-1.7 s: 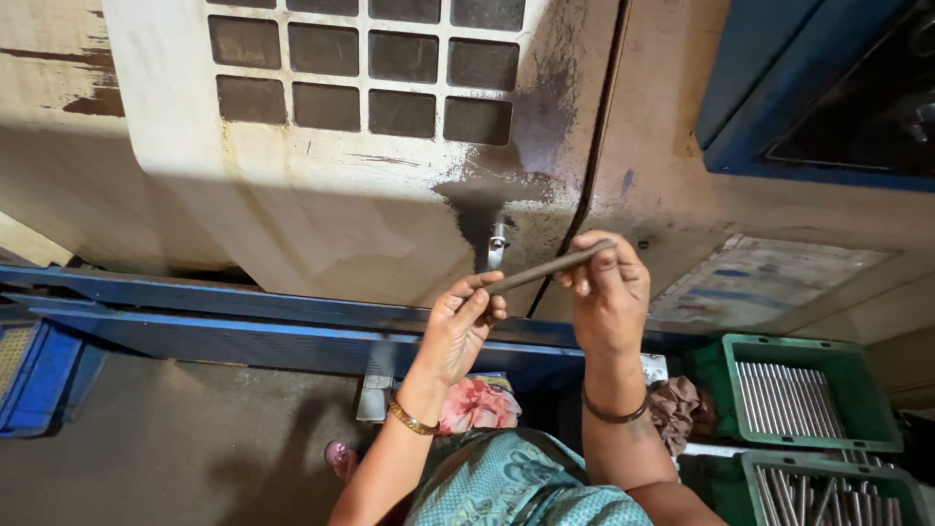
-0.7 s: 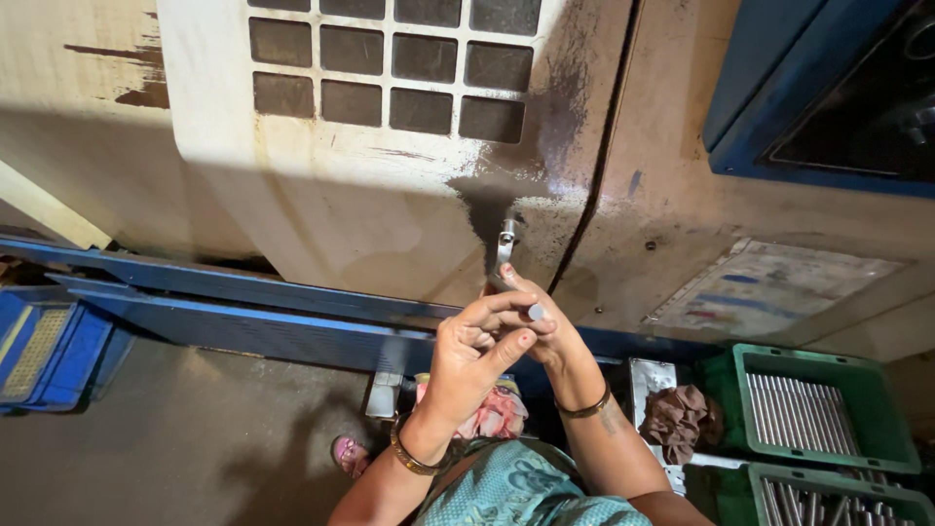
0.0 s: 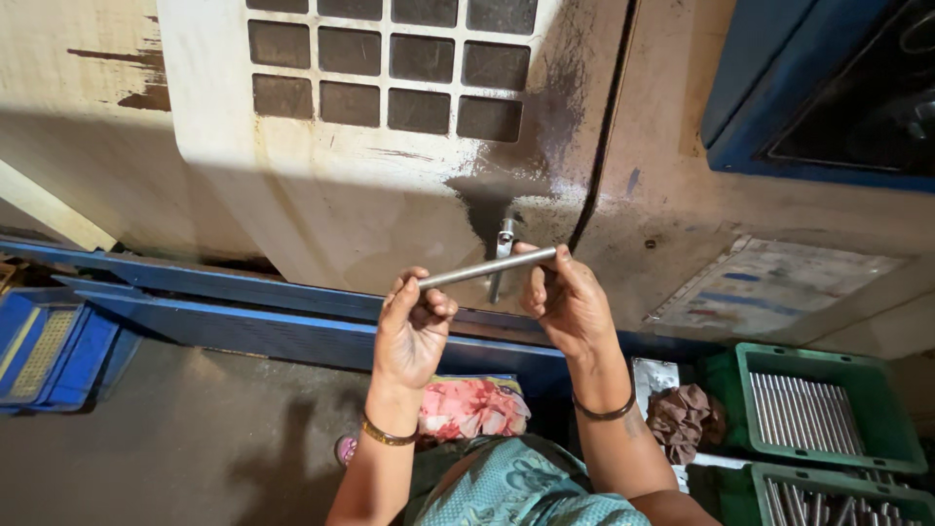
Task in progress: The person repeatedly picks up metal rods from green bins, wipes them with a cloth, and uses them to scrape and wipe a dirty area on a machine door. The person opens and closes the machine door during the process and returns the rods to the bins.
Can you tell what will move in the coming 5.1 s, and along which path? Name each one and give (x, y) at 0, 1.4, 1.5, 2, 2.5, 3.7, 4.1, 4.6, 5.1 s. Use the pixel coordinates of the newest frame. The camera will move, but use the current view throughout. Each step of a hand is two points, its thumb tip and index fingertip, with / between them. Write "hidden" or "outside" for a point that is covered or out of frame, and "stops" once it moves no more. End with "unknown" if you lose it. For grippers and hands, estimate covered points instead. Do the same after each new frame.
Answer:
steel rod: (486, 267) (617, 179) (608, 181) (602, 184) stops
left hand: (410, 283)/(417, 275) (538, 216)/(559, 191) (540, 183)/(550, 150) (562, 158)/(535, 94) (562, 157)/(534, 93) (537, 184)/(518, 139) (537, 210)/(515, 172) (525, 220)/(517, 185) (531, 226)/(524, 186)
right hand: (567, 248)/(522, 248) (586, 151)/(606, 128) (573, 154)/(597, 130) (571, 162)/(592, 138) (569, 163)/(589, 141) (569, 159)/(587, 136) (568, 158)/(584, 136) (567, 158)/(583, 135) (575, 155)/(588, 134)

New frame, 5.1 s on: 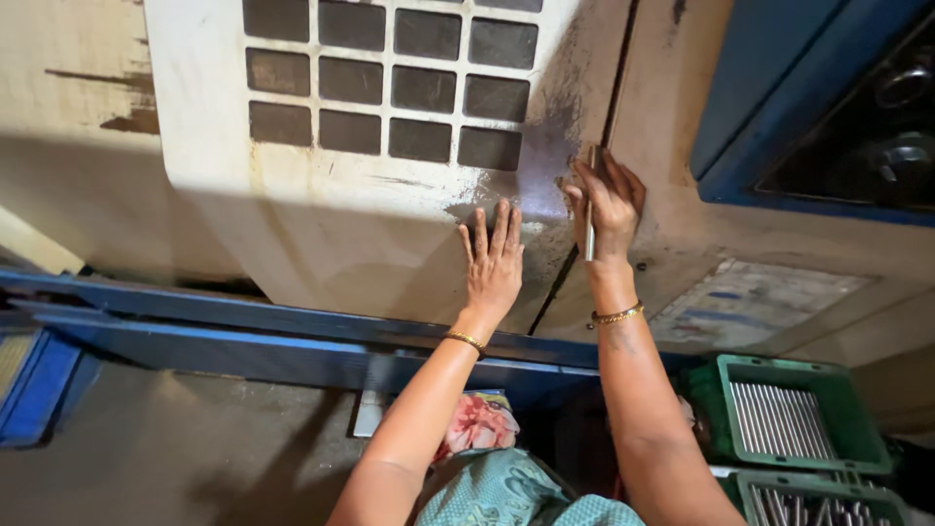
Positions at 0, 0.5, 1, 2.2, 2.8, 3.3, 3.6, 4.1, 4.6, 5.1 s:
steel rod: (590, 207) (603, 210) (636, 201) (758, 226) (740, 225) (570, 198) (534, 164) (531, 181) hidden hidden
left hand: (522, 247)/(515, 210) (518, 258)/(527, 207) (509, 249)/(522, 204) (475, 258)/(489, 216) (457, 259)/(470, 221) (451, 267)/(465, 234) (446, 271)/(460, 243) (445, 280)/(457, 250) stops
right hand: (567, 182)/(579, 163) (579, 181)/(591, 159) (622, 171)/(635, 144) (747, 198)/(758, 180) (729, 210)/(707, 191) (564, 158)/(550, 147) (524, 138)/(514, 126) (581, 143)/(551, 150) (521, 132)/(505, 159) (509, 162)/(528, 149)

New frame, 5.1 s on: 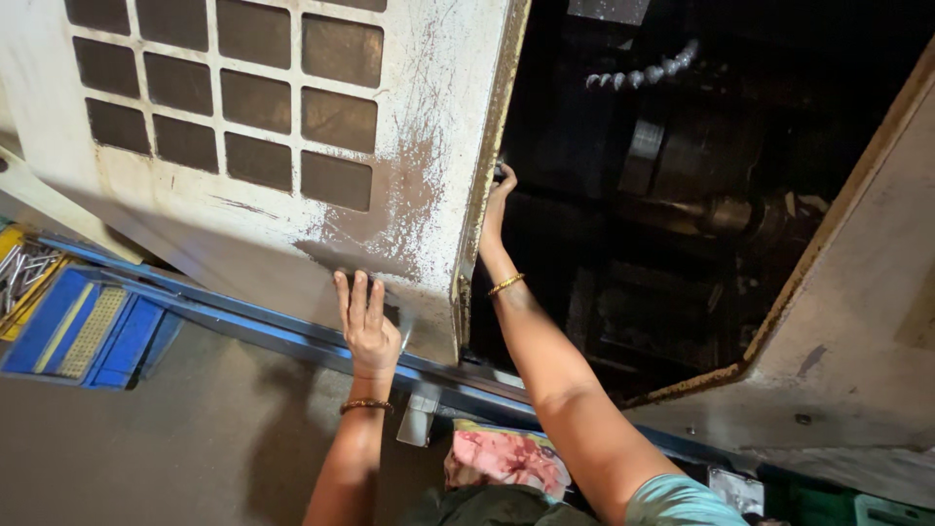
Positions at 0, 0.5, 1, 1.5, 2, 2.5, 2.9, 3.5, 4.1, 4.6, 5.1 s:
sliding machine door with grid window: (257, 209) (257, 209) (257, 209) (257, 209) (257, 209) (294, 213) (283, 220) (194, 297) outside (10, 454) (10, 454)
steel rod: (500, 172) (501, 170) (503, 167) (505, 167) (557, 303) outside outside outside outside outside outside
left hand: (370, 304)/(380, 280) (372, 308)/(382, 284) (371, 307)/(380, 282) (376, 302)/(386, 274) (395, 291)/(402, 264) (410, 290)/(397, 257) (419, 295)/(415, 272) (442, 335)/(438, 316) (333, 389)/(327, 365) outside outside
right hand: (476, 170)/(504, 155) (476, 158)/(499, 159) (470, 161)/(502, 153) (464, 149)/(505, 148) (543, 265)/(545, 241) outside outside outside/(594, 485) outside outside outside

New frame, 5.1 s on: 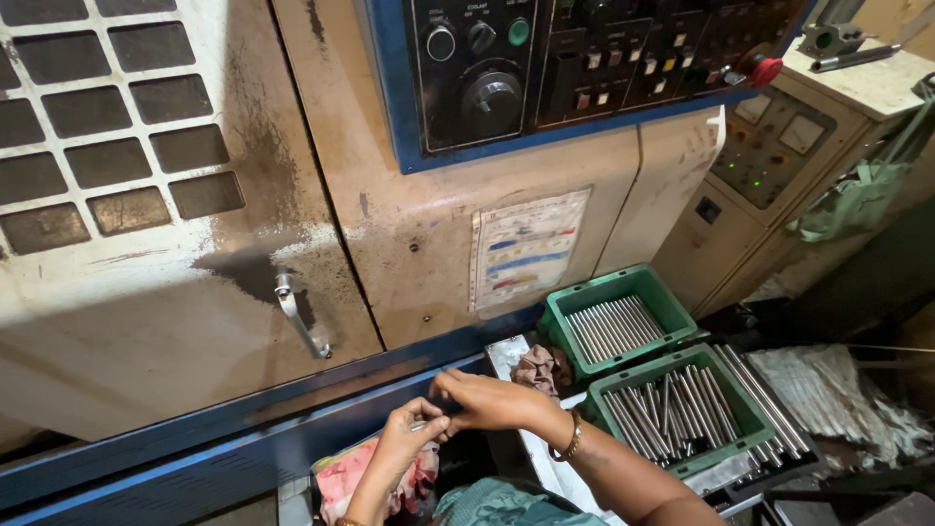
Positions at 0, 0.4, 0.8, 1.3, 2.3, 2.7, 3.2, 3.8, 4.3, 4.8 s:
steel rod: (435, 421) (439, 412) (449, 391) (441, 372) (551, 322) (494, 412) (546, 423) (530, 411) (474, 376) (463, 404)
small metal gauge: hidden hidden (536, 406) (536, 406) (536, 406) (543, 410) (548, 413) (531, 416) (455, 394) (453, 408)
left hand: (445, 420)/(443, 417) (447, 411)/(443, 408) (451, 400)/(443, 396) (453, 367)/(435, 375) (432, 363)/(429, 356) (460, 388)/(462, 384) (489, 396)/(492, 393) (485, 408)/(486, 402) (442, 376)/(457, 386) (448, 374)/(457, 395)
right hand: (446, 435)/(436, 395) (455, 418)/(452, 401) (464, 394)/(460, 384) (452, 383)/(450, 373) (563, 327)/(553, 318) (496, 409)/(495, 404) (547, 426)/(559, 424) (520, 419)/(530, 415) (476, 385)/(472, 388) (470, 408)/(472, 413)

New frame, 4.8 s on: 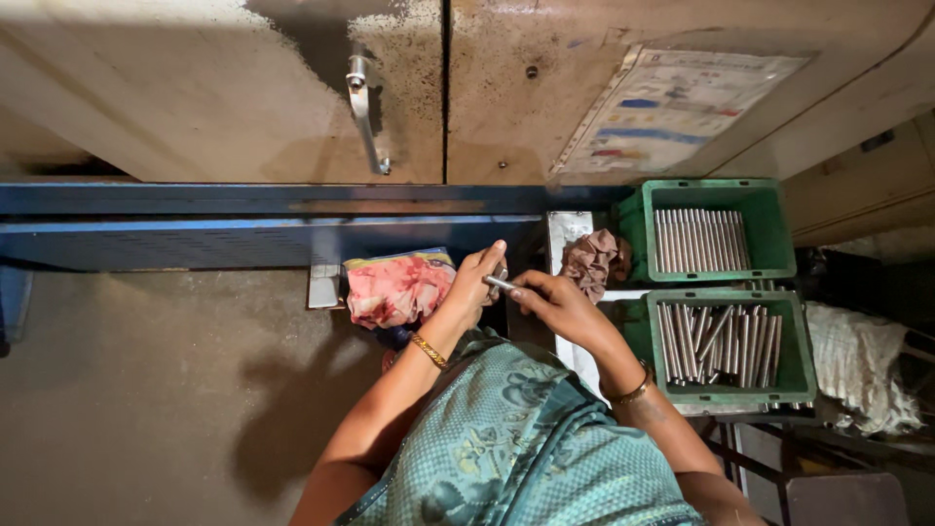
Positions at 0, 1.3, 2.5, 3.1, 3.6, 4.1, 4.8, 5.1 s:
steel rod: (508, 286) (510, 280) (588, 305) (651, 283) (723, 218) (733, 241) hidden hidden
pinkish-brown wiping cloth: (592, 263) (592, 263) (592, 263) (592, 263) (592, 263) (592, 263) (586, 262) (604, 211)
small metal gauge: (494, 283) (496, 279) (571, 306) hidden hidden hidden hidden (582, 319)
left hand: (499, 243)/(502, 269) (497, 238)/(501, 262) (541, 297)/(541, 290) (611, 295)/(619, 284) (633, 290)/(649, 271) (629, 290)/(648, 273) (537, 265)/(541, 255) (506, 271)/(512, 260)
right hand: (515, 294)/(514, 298) (510, 292)/(513, 278) (572, 314)/(575, 299) (648, 283)/(642, 272) (715, 219)/(723, 205) (715, 236)/(710, 227) (594, 248)/(599, 229) (642, 177)/(643, 181)

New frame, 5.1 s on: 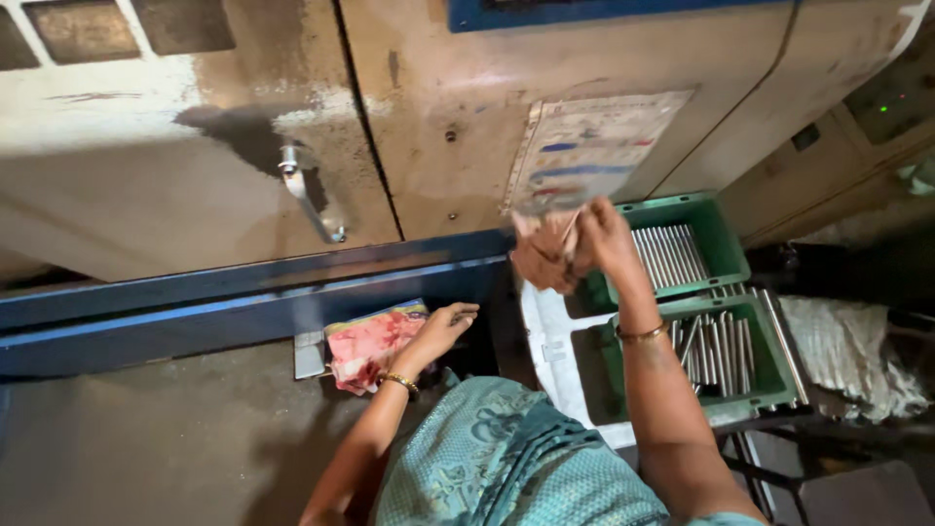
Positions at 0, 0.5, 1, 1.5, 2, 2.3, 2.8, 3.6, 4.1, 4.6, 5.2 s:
pinkish-brown wiping cloth: (549, 248) (474, 310) (354, 371) (260, 429) (301, 434) (271, 454) (306, 418) (534, 273) (556, 298) (575, 295) (575, 295)
left hand: (472, 318)/(477, 306) (411, 335)/(415, 327) (353, 356)/(376, 330) (321, 415)/(330, 382) (303, 408)/(321, 367) (283, 402)/(308, 360) (326, 387)/(329, 348) (429, 355)/(442, 326) (482, 329)/(494, 303) (589, 350)/(609, 335) (577, 324)/(595, 304)
right hand: (580, 211)/(583, 214) (469, 227)/(468, 235) (349, 349)/(321, 350) (295, 455)/(284, 393) (298, 428)/(289, 386) (290, 430)/(290, 376) (396, 346)/(376, 344) (523, 274)/(537, 272) (551, 294)/(558, 280) (701, 337)/(709, 346) (692, 332)/(693, 343)

